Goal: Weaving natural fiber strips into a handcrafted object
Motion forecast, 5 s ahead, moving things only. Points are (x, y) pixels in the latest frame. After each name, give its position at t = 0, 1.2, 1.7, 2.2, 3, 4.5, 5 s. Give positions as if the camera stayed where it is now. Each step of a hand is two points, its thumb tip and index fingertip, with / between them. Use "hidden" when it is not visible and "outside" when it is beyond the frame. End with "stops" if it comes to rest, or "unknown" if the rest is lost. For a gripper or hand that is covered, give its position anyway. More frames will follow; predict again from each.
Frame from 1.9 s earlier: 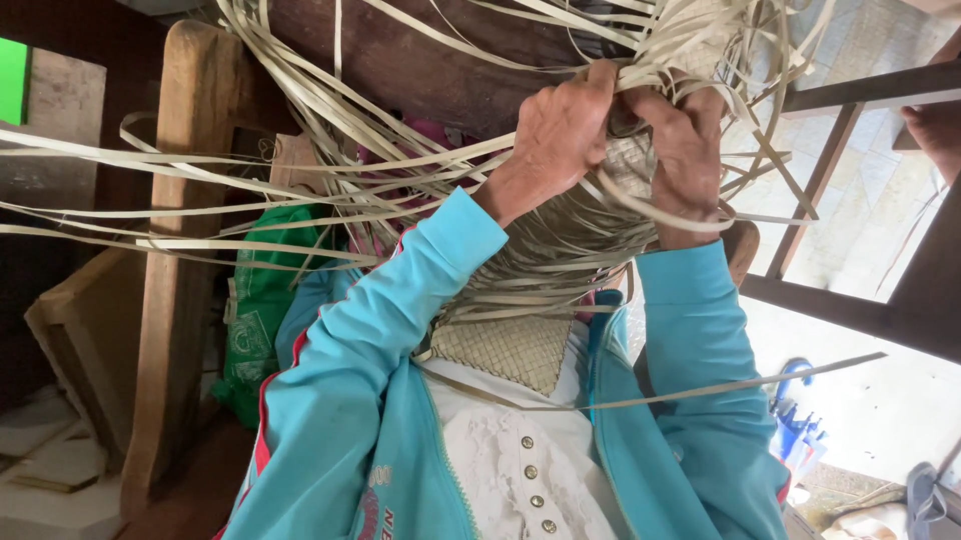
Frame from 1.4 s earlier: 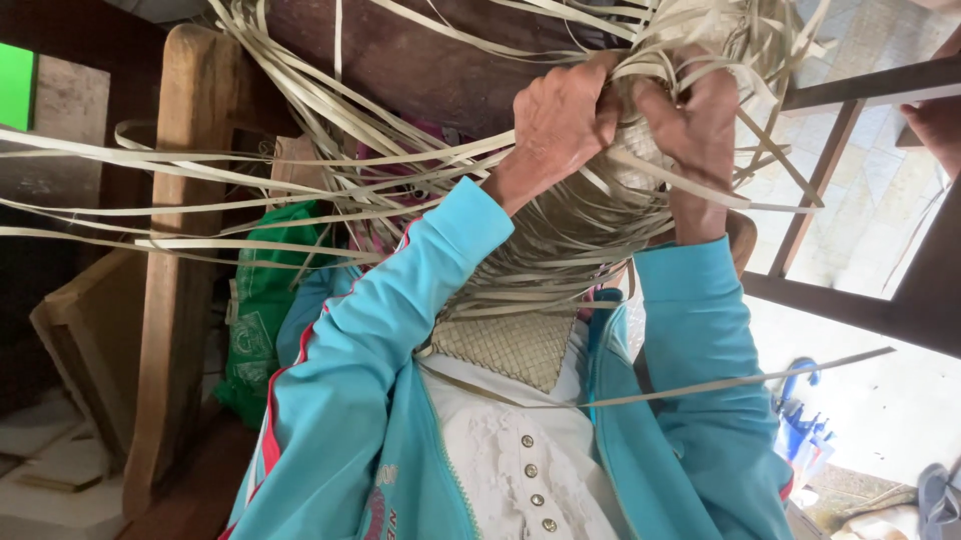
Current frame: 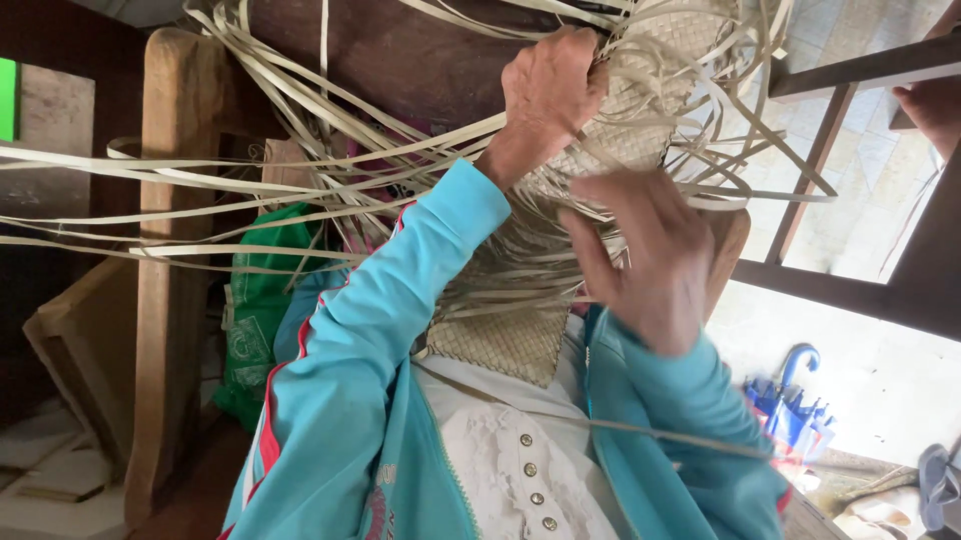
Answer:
partly woven palm-leaf mat with loose strips: (563, 210) (558, 201) (561, 194) (582, 189) (577, 189) (587, 188) (583, 180)
right hand: (559, 204)/(577, 183) (624, 135)/(612, 91) (621, 163)/(622, 123) (635, 65)/(632, 61) (629, 72)/(611, 50) (655, 55)/(655, 31) (653, 33)/(649, 32)

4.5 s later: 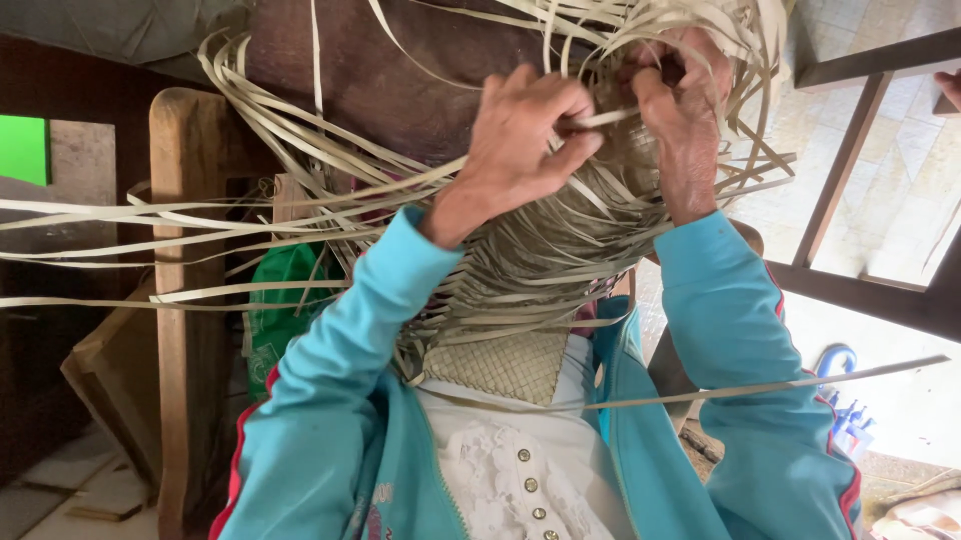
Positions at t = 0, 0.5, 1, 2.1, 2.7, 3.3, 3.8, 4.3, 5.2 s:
partly woven palm-leaf mat with loose strips: (578, 218) (571, 214) (573, 210) (574, 224) (568, 222) (560, 223) (561, 228) (564, 231) (570, 200)
left hand: (588, 135)/(574, 127) (268, 227)/(267, 227) (350, 219)/(268, 141) (530, 118)/(536, 116) (524, 128)/(533, 123) (539, 119)/(537, 118) (544, 119)/(547, 123) (545, 107)/(545, 118) (550, 114)/(549, 112)
right hand: (644, 81)/(643, 58) (643, 55)/(638, 55) (603, 65)/(619, 64) (571, 96)/(593, 93) (561, 116)/(567, 114) (578, 138)/(589, 166) (572, 145)/(575, 140) (568, 148)/(575, 166) (572, 87)/(563, 41)

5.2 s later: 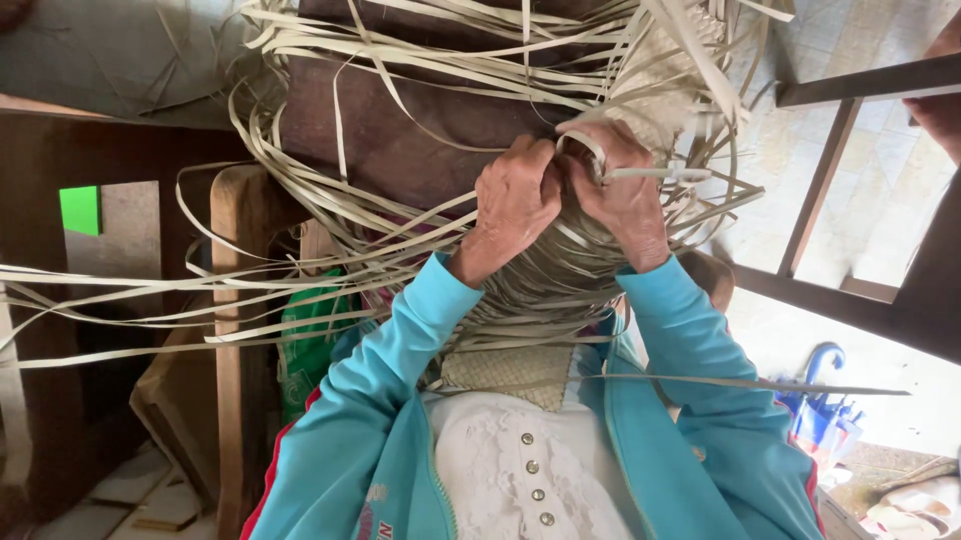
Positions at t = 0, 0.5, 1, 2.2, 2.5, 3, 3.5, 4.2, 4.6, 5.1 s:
partly woven palm-leaf mat with loose strips: (568, 247) (570, 248) (577, 256) (577, 248) (582, 246) (588, 247) stops
left hand: (548, 172)/(547, 170) (560, 163)/(555, 166) (573, 167)/(575, 162) (573, 160)/(578, 159) (575, 168)/(579, 158) (581, 167)/(588, 157) (583, 163)/(578, 151) (596, 157)/(582, 157) (589, 163)/(598, 151) (595, 174)/(594, 160)
right hand: (566, 158)/(557, 125) (569, 178)/(568, 177) (571, 183)/(576, 179) (589, 175)/(594, 161) (591, 195)/(599, 192) (607, 176)/(619, 162) (605, 150)/(617, 143) (635, 182)/(620, 183) (590, 174)/(600, 136) (646, 159)/(684, 115)

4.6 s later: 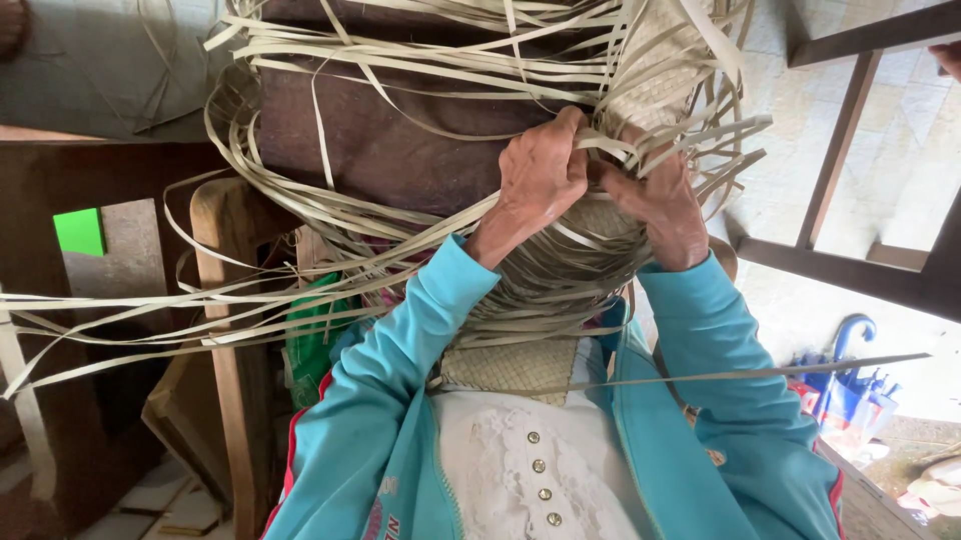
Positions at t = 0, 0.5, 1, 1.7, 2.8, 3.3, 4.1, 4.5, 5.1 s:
partly woven palm-leaf mat with loose strips: (583, 240) (582, 243) (585, 235) (580, 235) (563, 241) (564, 242) (574, 240) (568, 237) (579, 248)
left hand: (572, 151)/(580, 137) (579, 161)/(576, 147) (575, 141)/(571, 142) (579, 127)/(574, 131) (574, 93)/(573, 83) unknown
right hand: (573, 163)/(581, 121) (630, 142)/(666, 93) (616, 131)/(601, 98) (604, 183)/(636, 105) (612, 169)/(602, 142) (624, 190)/(607, 157) (613, 121)/(596, 113) (605, 119)/(587, 106) (605, 97)/(612, 92)

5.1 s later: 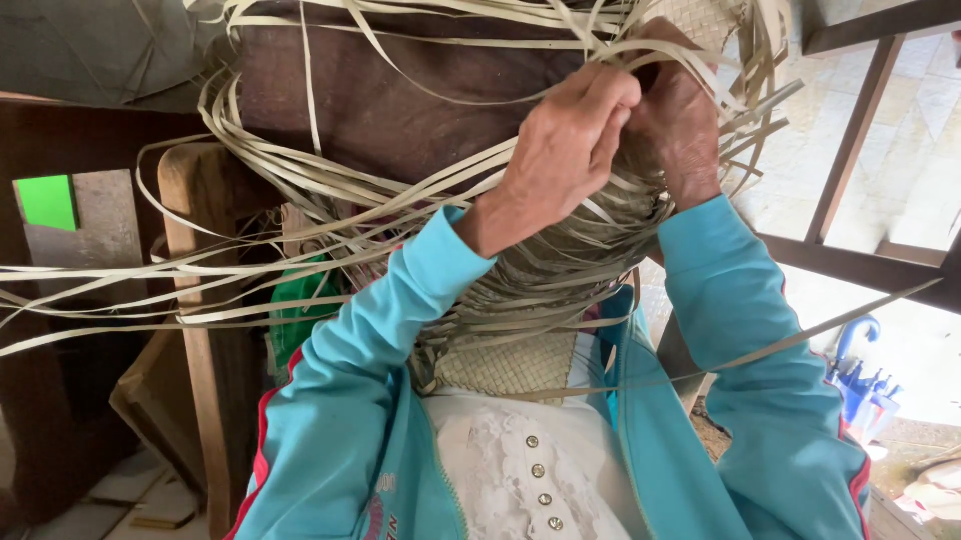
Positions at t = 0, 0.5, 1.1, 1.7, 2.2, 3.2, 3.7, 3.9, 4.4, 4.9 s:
partly woven palm-leaf mat with loose strips: (589, 225) (592, 223) (583, 214) (571, 212) (576, 217) (580, 222) (580, 221) (574, 224) (580, 221) (583, 223)
left hand: (603, 105)/(620, 111) (615, 106)/(632, 48) (542, 148)/(527, 155) (224, 244)/(193, 240) (548, 128)/(510, 110) (536, 103)/(535, 111) (519, 129)/(537, 112) (520, 132)/(533, 119) (535, 122)/(552, 114) (555, 104)/(554, 109)
right hand: (621, 59)/(629, 53) (659, 36)/(683, 35) (658, 34)/(671, 38) (647, 18)/(639, 26) (618, 61)/(619, 56) (568, 100)/(597, 95) (572, 107)/(563, 90) (563, 119)/(571, 124) (589, 128)/(597, 144) (586, 136)/(584, 137)

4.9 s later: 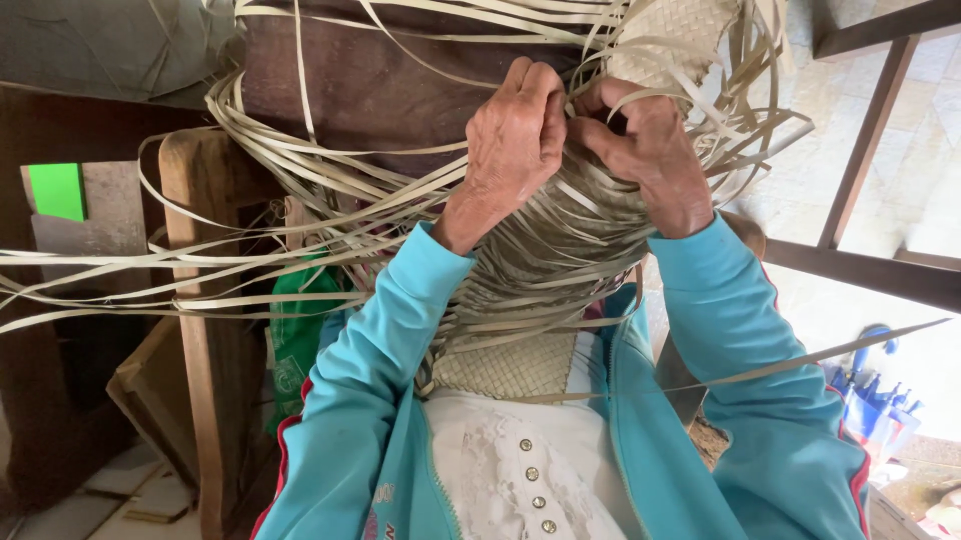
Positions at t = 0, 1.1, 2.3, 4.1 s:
left hand: (551, 97)/(549, 102) (541, 104)/(544, 99) (564, 91)/(556, 114) (567, 117)/(558, 116)
right hand: (581, 129)/(579, 130) (571, 113)/(574, 127) (586, 124)/(578, 115) (604, 149)/(594, 137)

